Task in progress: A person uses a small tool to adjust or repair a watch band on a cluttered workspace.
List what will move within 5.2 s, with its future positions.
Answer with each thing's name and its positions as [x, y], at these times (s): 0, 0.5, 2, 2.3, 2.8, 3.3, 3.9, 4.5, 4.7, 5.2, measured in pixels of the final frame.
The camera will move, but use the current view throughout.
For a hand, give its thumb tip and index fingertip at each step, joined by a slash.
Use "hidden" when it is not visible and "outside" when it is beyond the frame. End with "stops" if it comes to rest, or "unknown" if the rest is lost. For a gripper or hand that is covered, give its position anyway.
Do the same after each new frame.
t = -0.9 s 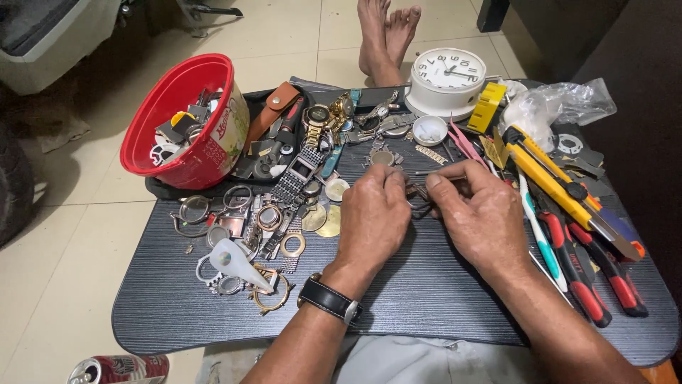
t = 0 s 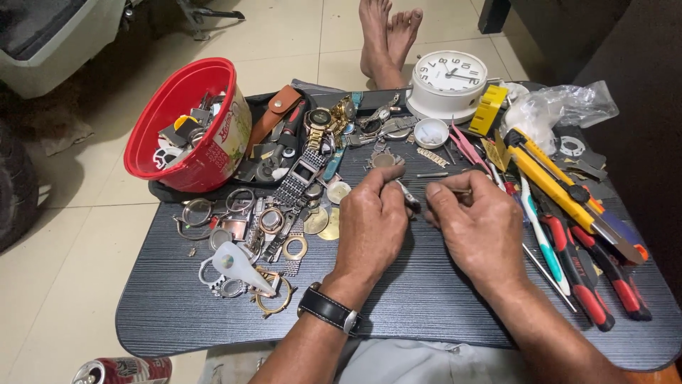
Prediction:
small rectangular metal watch case: [408, 196] [411, 193] [412, 196] [412, 195] [410, 193] [408, 194] [411, 196] [402, 188] [411, 194] [429, 187]
left hand: [390, 187]/[404, 172] [405, 192]/[403, 163] [395, 185]/[406, 169] [395, 184]/[408, 167] [393, 185]/[405, 167] [399, 180]/[402, 167] [399, 183]/[405, 172] [402, 192]/[401, 167] [394, 186]/[404, 172] [450, 214]/[421, 166]
right hand: [434, 192]/[438, 188] [438, 199]/[438, 202] [443, 191]/[441, 193] [436, 196]/[434, 199] [435, 197]/[433, 201] [441, 188]/[439, 191] [436, 195]/[435, 198] [444, 188]/[442, 189] [458, 183]/[448, 174] [447, 175]/[447, 164]

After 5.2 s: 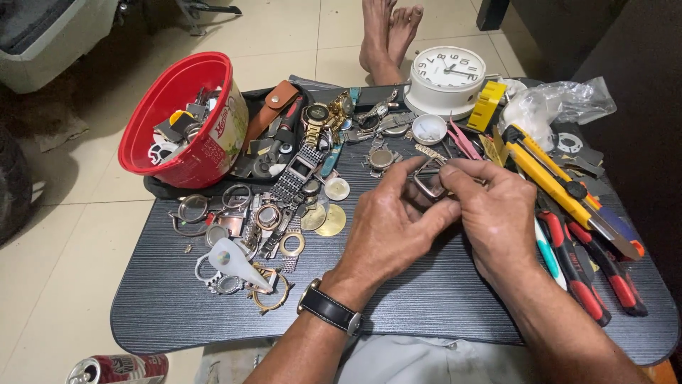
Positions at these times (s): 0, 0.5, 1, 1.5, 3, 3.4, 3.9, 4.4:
small rectangular metal watch case: [428, 180] [402, 194] [412, 188] hidden hidden hidden hidden hidden
left hand: [450, 207]/[420, 159] [408, 202]/[401, 170] [413, 198]/[416, 197] [395, 170]/[406, 189] [385, 174]/[397, 193] [389, 171]/[399, 192] stops
right hand: [446, 169]/[446, 157] [445, 186]/[441, 165] [434, 189]/[428, 191] [441, 186]/[432, 192] [430, 199]/[422, 198] [433, 203]/[427, 200] stops

